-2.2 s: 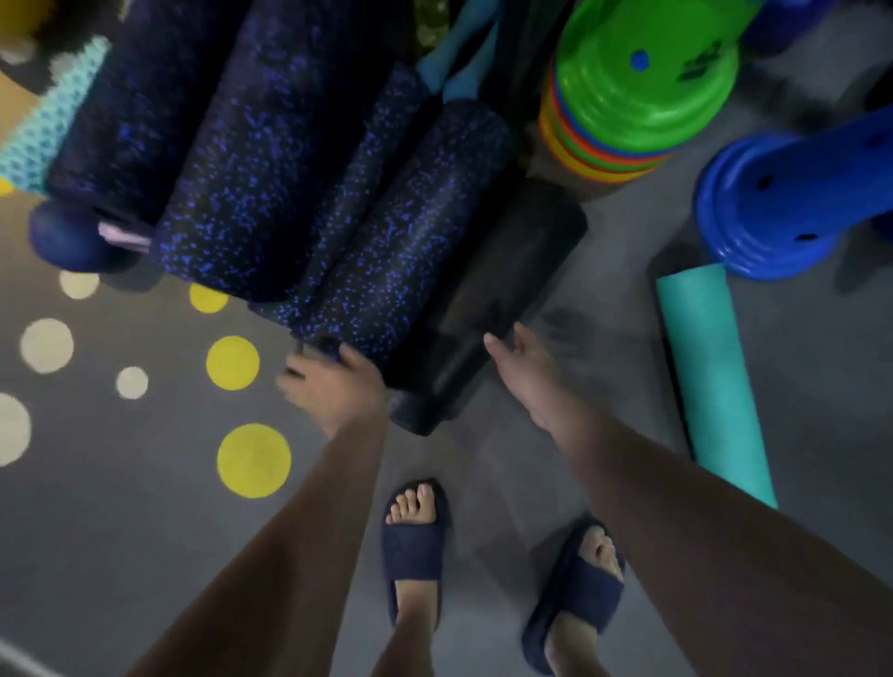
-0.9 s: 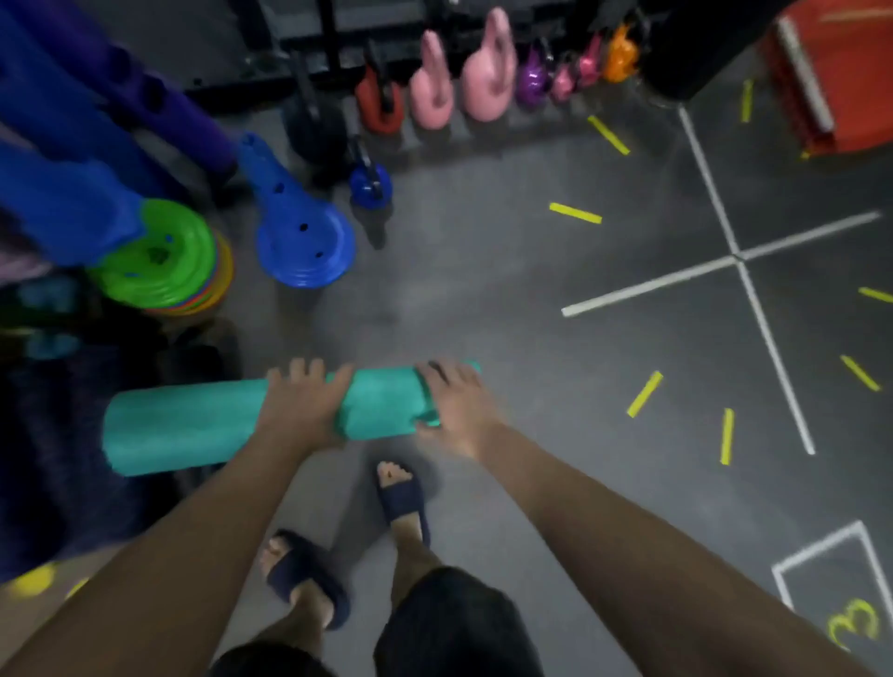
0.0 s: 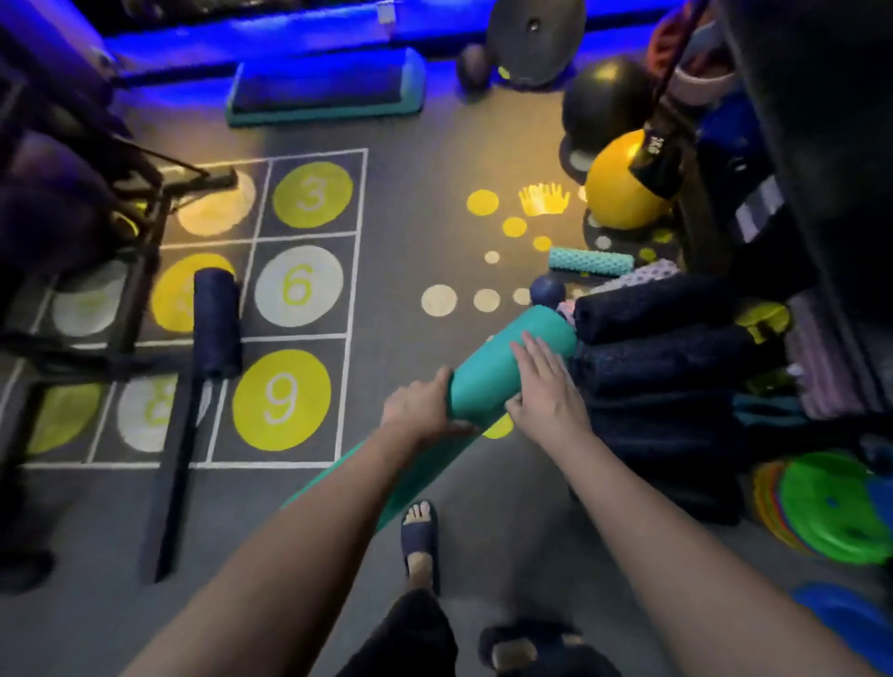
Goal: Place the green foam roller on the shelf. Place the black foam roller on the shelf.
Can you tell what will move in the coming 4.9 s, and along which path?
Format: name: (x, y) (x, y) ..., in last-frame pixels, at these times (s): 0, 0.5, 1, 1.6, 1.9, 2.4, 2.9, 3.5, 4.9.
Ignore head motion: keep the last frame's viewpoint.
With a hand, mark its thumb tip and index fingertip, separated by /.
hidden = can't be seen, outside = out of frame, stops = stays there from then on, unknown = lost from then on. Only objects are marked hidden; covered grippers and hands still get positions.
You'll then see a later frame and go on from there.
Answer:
teal green foam roller: (446, 412) (331, 312) (418, 187) (550, 231) (601, 258) (588, 219) stops
black foam roller with blue speckles: (216, 321) (216, 321) (216, 321) (216, 321) (216, 321) (216, 321) (216, 321) (227, 318) (537, 251)
left hand: (478, 427)/(449, 379) (333, 280)/(311, 273) (393, 136)/(403, 142) (524, 195)/(539, 195) (525, 217)/(533, 219) (450, 220)/(456, 217) (214, 277)/(216, 278) (217, 320)/(204, 329) (544, 211)/(534, 212)
right hand: (518, 398)/(518, 339) (346, 267)/(372, 282) (405, 143)/(413, 165) (558, 195)/(559, 219) (591, 238)/(603, 266) (494, 214)/(504, 218) (269, 271)/(280, 273) (209, 306)/(221, 318) (554, 205)/(553, 232)

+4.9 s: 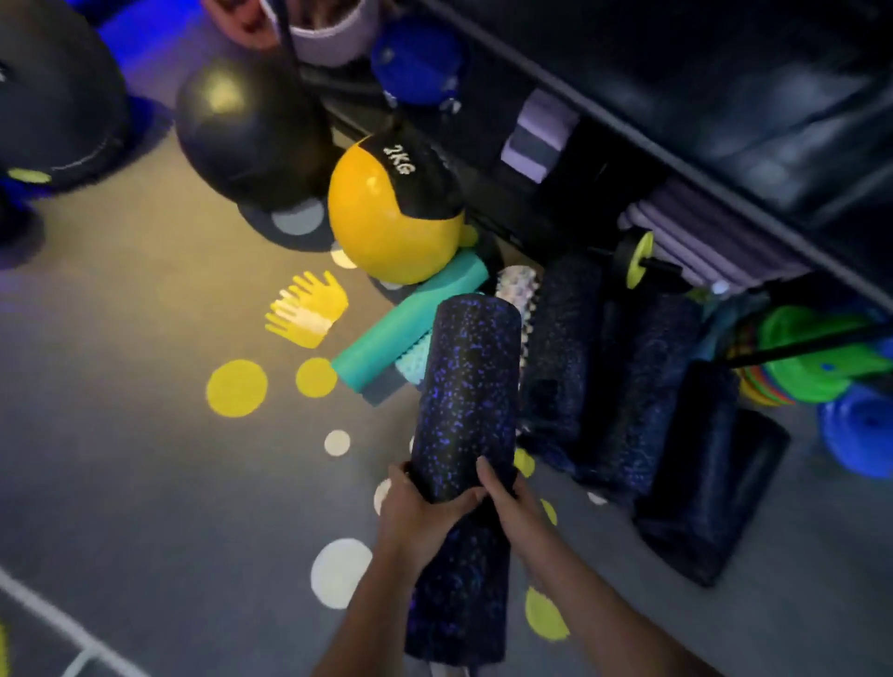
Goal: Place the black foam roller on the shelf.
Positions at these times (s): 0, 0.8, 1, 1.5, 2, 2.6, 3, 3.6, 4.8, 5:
black foam roller with blue speckles: (645, 391) (645, 391) (645, 391) (645, 391) (645, 391) (647, 390) (674, 404) (885, 273) outside outside
black foam roller with blue speckles: (465, 475) (476, 308) (482, 314) (510, 309) stops
left hand: (489, 496)/(430, 466) (458, 320)/(447, 289) (469, 306)/(468, 290) (447, 308)/(445, 310) (584, 308)/(587, 322) (678, 372)/(650, 390) (693, 389)/(672, 385) outside outside outside
right hand: (480, 457)/(482, 455) (499, 324)/(501, 329) (503, 343)/(507, 344) (540, 368)/(530, 370) (649, 398)/(654, 411) (682, 408)/(682, 425) (706, 415)/(697, 434) outside outside outside

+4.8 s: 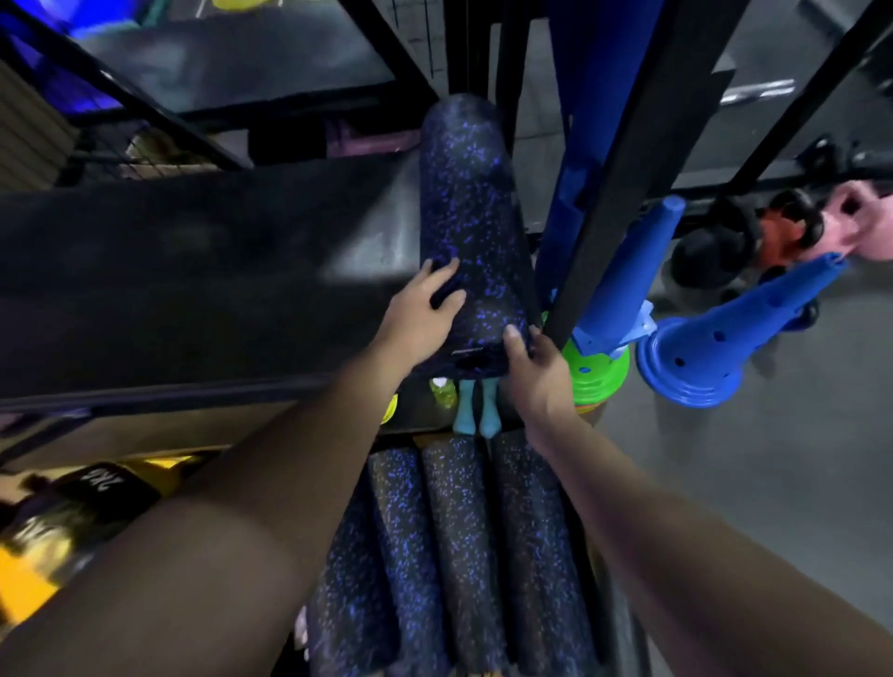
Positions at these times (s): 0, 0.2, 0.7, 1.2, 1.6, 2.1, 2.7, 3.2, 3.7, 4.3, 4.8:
black foam roller with blue speckles: (474, 235) (489, 224) stops
black foam roller with blue speckles: (349, 586) (349, 586) (333, 554) (311, 547) (204, 580) (265, 334) (379, 232) (366, 273) stops
black foam roller with blue speckles: (407, 558) (407, 558) (407, 558) (407, 558) (407, 558) (407, 558) (407, 558) (407, 558) (398, 551) (342, 533) (234, 582)
left hand: (461, 290)/(456, 255) (403, 346)/(405, 319) (321, 581)/(310, 583) (301, 654)/(254, 598) outside (265, 468)/(203, 408) (367, 292)/(353, 266) (281, 505)/(283, 487) (334, 594)/(335, 589) (295, 553)/(297, 559) (104, 624)/(151, 579)
right hand: (506, 324)/(514, 328) (528, 360)/(527, 365) (353, 590)/(382, 578) outside/(341, 637) outside/(233, 642) (274, 488)/(317, 423) (390, 342)/(392, 293) (410, 507)/(407, 473) (364, 602)/(426, 575) (323, 625)/(370, 583) outside/(224, 550)

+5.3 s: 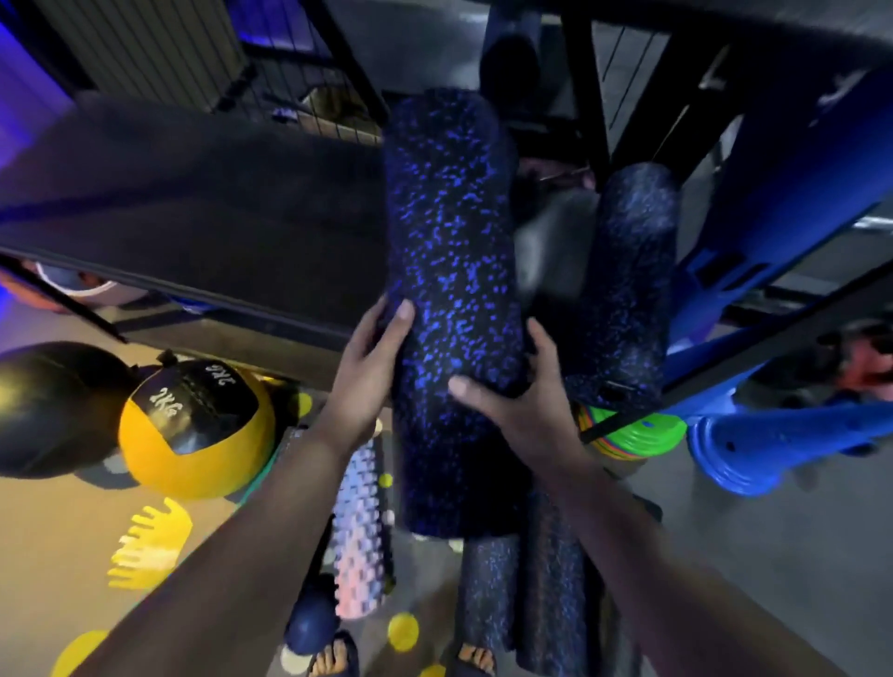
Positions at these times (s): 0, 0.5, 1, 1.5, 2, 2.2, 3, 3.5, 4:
black foam roller with blue speckles: (500, 267) (472, 244) (463, 243) (447, 257) (455, 247) (455, 247) (426, 236) stops
black foam roller with blue speckles: (456, 314) (539, 269) (537, 277) (533, 271) (529, 281) stops
black foam roller with blue speckles: (554, 586) (554, 586) (554, 586) (554, 586) (554, 586) (554, 586) (554, 586) (557, 556) (554, 586)
left hand: (414, 310)/(407, 301) (468, 317)/(463, 275) (445, 341)/(444, 280) (435, 344)/(456, 279) (421, 322)/(465, 273) (416, 327)/(463, 278) (479, 534)/(466, 479) (548, 582)/(529, 587) (569, 612)/(528, 603)
right hand: (444, 388)/(520, 328) (529, 261)/(605, 255) (534, 257)/(571, 239) (513, 374)/(533, 284) (580, 403)/(613, 304) (599, 390)/(609, 310) (567, 559)/(616, 515) (565, 579)/(589, 586) (566, 607)/(587, 614)

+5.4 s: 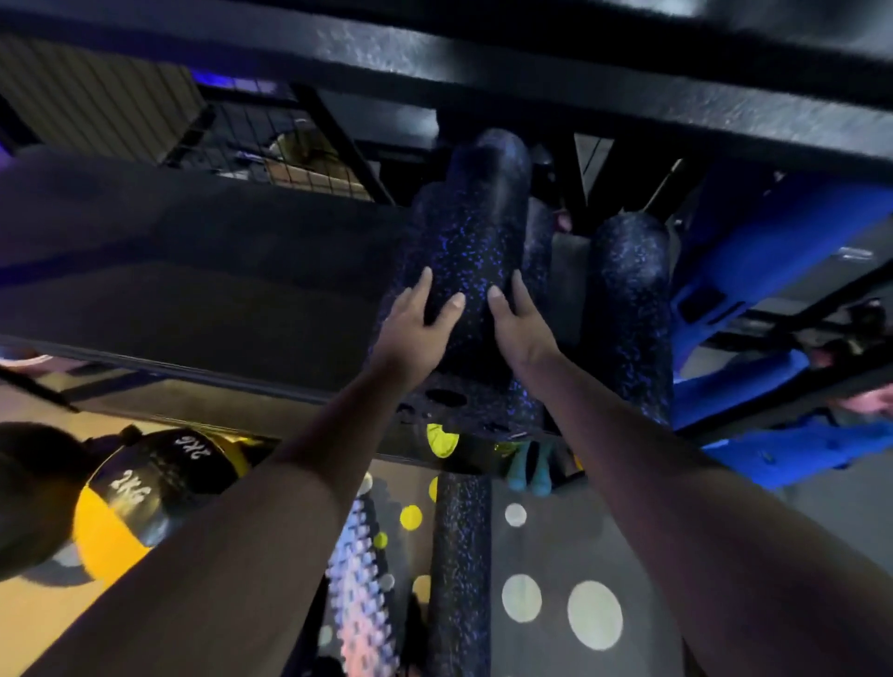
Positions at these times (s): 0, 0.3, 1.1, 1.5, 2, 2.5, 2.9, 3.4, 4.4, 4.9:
plain black foam roller: hidden hidden outside (738, 661) (627, 657) (540, 656) (564, 548) (586, 315) hidden hidden
black foam roller with blue speckles: (477, 265) (485, 298) stops
black foam roller with blue speckles: (462, 575) (462, 575) (462, 575) (462, 575) (462, 575) (462, 575) (462, 575) (462, 575) (474, 575) (450, 642)
left hand: (464, 297)/(425, 269) (458, 327)/(451, 309) outside outside outside outside outside (612, 404)/(560, 356) (448, 608)/(447, 601) (425, 645)/(423, 671)
right hand: (493, 288)/(517, 270) (583, 343)/(562, 345) outside outside outside outside outside/(664, 670) (638, 362)/(634, 359) (479, 600)/(501, 598) outside/(474, 665)

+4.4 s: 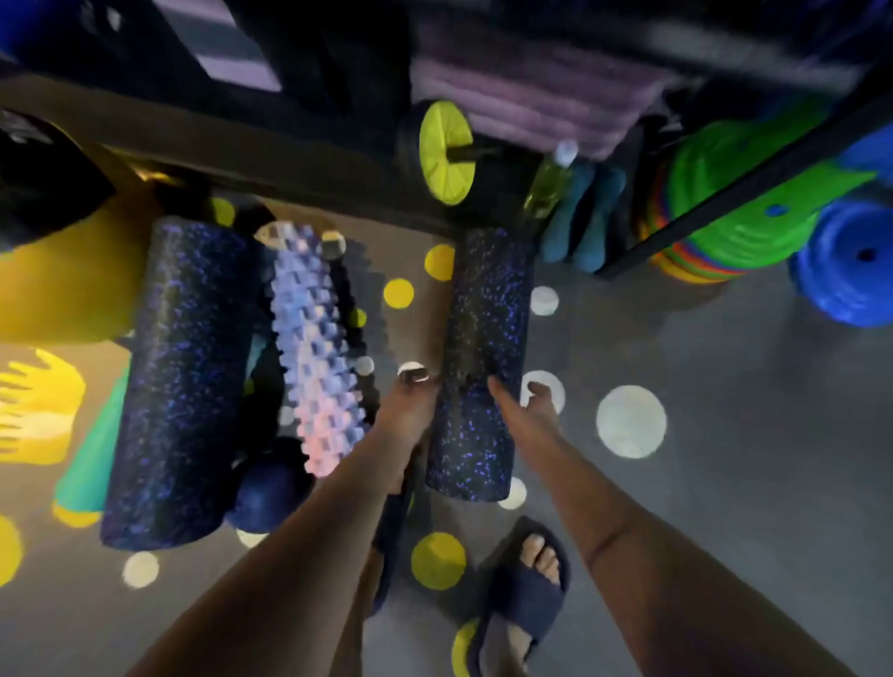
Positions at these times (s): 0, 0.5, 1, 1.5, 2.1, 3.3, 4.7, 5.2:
black foam roller with blue speckles: (481, 363) (441, 430) (88, 171) outside outside stops
left hand: (437, 386)/(437, 379) (382, 416)/(390, 457) unknown
right hand: (487, 380)/(519, 384) (417, 500)/(471, 457) unknown

